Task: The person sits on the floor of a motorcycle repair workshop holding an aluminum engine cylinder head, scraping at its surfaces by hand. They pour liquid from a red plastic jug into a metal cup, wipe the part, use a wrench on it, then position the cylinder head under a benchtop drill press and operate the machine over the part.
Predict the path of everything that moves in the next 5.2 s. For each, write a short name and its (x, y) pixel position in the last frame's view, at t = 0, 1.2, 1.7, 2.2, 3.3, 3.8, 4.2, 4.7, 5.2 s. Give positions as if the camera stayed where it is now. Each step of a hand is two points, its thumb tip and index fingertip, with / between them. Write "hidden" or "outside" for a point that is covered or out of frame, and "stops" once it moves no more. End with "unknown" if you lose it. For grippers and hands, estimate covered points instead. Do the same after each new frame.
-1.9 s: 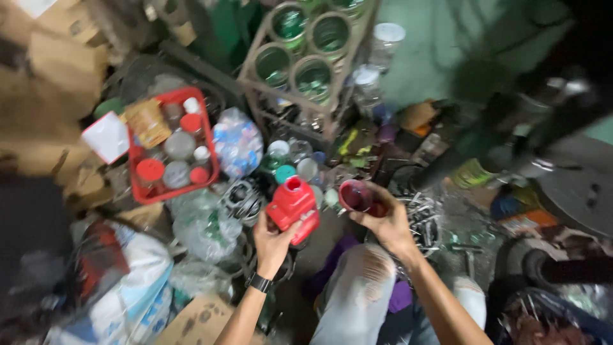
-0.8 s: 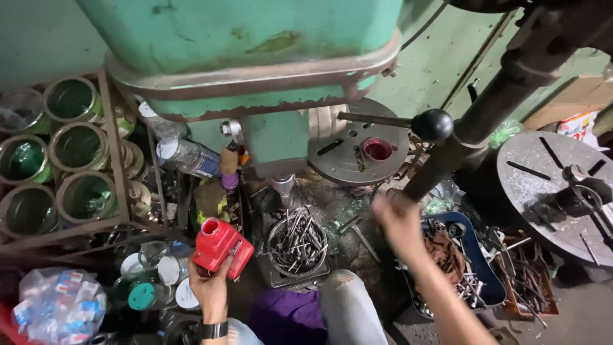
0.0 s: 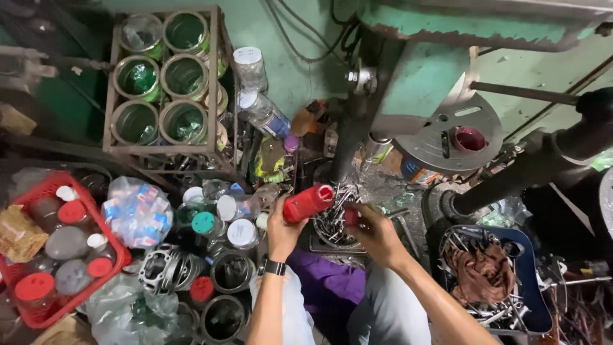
red plastic jug: (306, 204) (316, 212) (321, 211) (330, 212) (291, 90) (306, 109) (293, 123) stops
red jug screw cap: (351, 217) (340, 211) (339, 210) (346, 216) hidden hidden (287, 114) stops
left hand: (307, 218)/(290, 195) (309, 220)/(299, 198) (307, 220)/(299, 196) (305, 226)/(304, 200) unknown
right hand: (347, 231)/(346, 208) (336, 221)/(341, 205) (336, 225)/(340, 202) (340, 226)/(347, 212) (271, 92)/(284, 85) (293, 99)/(297, 88) (258, 121)/(267, 114) (465, 284)/(460, 284) outside

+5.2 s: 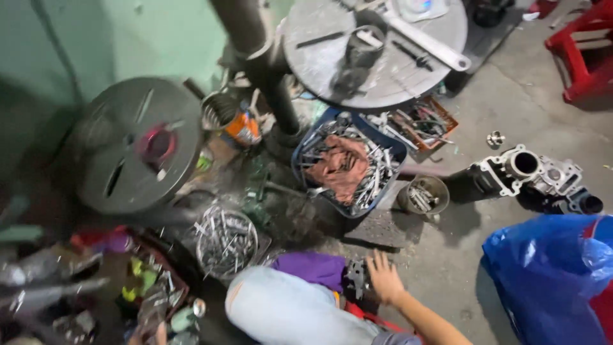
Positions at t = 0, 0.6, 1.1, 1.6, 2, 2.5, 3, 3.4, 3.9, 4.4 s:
aluminum cylinder head: (357, 278) (365, 300) (317, 334) outside outside outside (145, 336) (149, 321) (146, 305) (152, 304)
steel combination wrench: hidden hidden hidden hidden hidden hidden hidden (329, 203) (113, 293) (69, 317)
left hand: (170, 321)/(155, 316) (194, 316)/(183, 312) (351, 340)/(344, 332) outside outside outside outside outside/(121, 325) (96, 324)/(115, 307) (101, 319)/(119, 306)
right hand: (374, 286)/(373, 255) (363, 296)/(371, 278) unknown

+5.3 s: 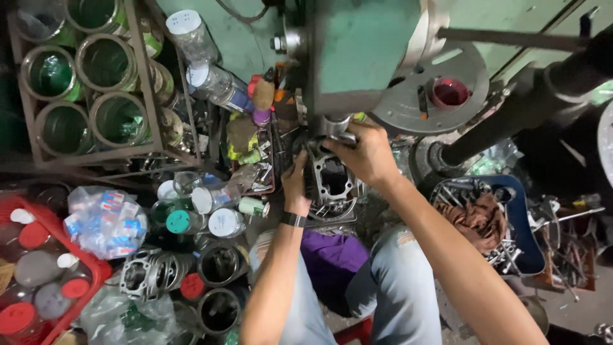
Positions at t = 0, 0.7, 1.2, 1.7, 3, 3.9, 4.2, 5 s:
aluminum cylinder head: (332, 175) (335, 171) (334, 171) (333, 174) (345, 165) (349, 171) (344, 171) (349, 173)
steel combination wrench: (344, 139) (346, 132) (347, 133) (349, 137) (421, 202) (275, 154) (382, 188) (378, 208)
left hand: (303, 154)/(309, 155) (305, 151)/(313, 153) (303, 151)/(311, 154) (303, 151)/(313, 154) (309, 152)/(316, 154) (317, 159)/(321, 161) (308, 158)/(315, 158) (311, 163)/(315, 161)
right hand: (326, 145)/(333, 125) (327, 140)/(338, 120) (329, 142)/(341, 123) (325, 145)/(340, 121) (412, 237)/(406, 233) (268, 151)/(268, 148) (403, 234)/(388, 191) (383, 208)/(377, 203)

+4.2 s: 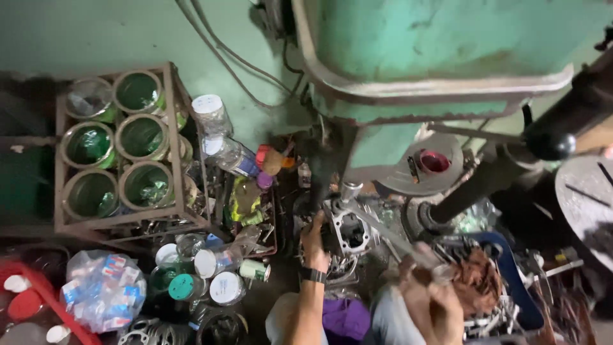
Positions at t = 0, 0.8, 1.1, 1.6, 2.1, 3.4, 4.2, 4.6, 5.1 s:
aluminum cylinder head: (351, 228) (356, 229) (357, 229) (364, 227) (370, 232) (386, 225) (382, 227) (368, 230) (366, 233)
steel combination wrench: (397, 241) (387, 262) (359, 260) (417, 208) (460, 238) (406, 178) (395, 185) (410, 175) (430, 161)
left hand: (320, 213)/(324, 214) (323, 217)/(326, 216) (322, 218)/(326, 217) (329, 219)/(331, 219) (338, 215)/(340, 218) (349, 211)/(348, 209) (351, 213)/(351, 217) (339, 216)/(342, 217) (332, 221)/(336, 218)
right hand: (418, 282)/(401, 245) (392, 262)/(386, 258) (362, 271)/(359, 260) (416, 192)/(404, 204) (444, 213)/(431, 222) (417, 149)/(416, 150) (370, 168)/(371, 161) (385, 166)/(385, 161) (419, 153)/(420, 168)

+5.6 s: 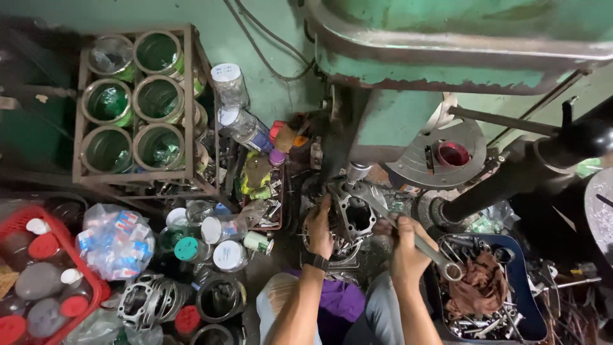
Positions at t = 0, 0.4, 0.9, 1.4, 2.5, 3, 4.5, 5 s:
aluminum cylinder head: (354, 213) (355, 211) (362, 218) (361, 224) (340, 226) (343, 224) (323, 211) (314, 209)
steel combination wrench: (402, 230) (409, 211) (429, 174) (444, 146) (404, 142) stops
left hand: (326, 199)/(330, 198) (324, 199)/(327, 196) (332, 202)/(339, 204) (331, 206)/(334, 206) (323, 104)/(325, 96) (339, 101)/(334, 87) (451, 187)/(452, 166) (441, 184)/(444, 168)
right hand: (405, 222)/(399, 219) (403, 203)/(391, 202) (404, 137)/(398, 140) (407, 138)/(412, 117) (348, 218)/(346, 186) (351, 216)/(349, 186) (344, 212)/(344, 193) (342, 210)/(341, 196)

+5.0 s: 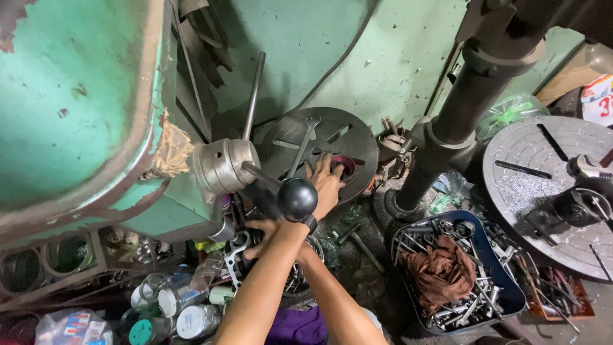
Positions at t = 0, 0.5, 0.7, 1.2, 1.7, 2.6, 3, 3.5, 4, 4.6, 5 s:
aluminum cylinder head: (241, 253) (242, 256) (243, 254) (243, 255) (269, 261) (276, 258) (274, 260) (269, 259) (271, 261) (268, 264) (263, 261)
left hand: (342, 185)/(339, 167) (340, 187)/(338, 169) (333, 187)/(335, 181) (330, 180)/(334, 175) (160, 298)/(212, 270) (228, 243)/(253, 231) (227, 243)/(250, 233) (228, 241)/(251, 235) (229, 243)/(250, 235) (229, 246)/(249, 237) (230, 240)/(254, 232)
right hand: (269, 243)/(267, 227) (259, 257)/(252, 230) (277, 256)/(273, 247) (273, 257)/(272, 245) (263, 251)/(259, 230) (279, 245)/(281, 231) (272, 247)/(275, 233) (265, 250)/(265, 231) (268, 250)/(266, 232) (267, 254)/(271, 230) (258, 256)/(257, 233)

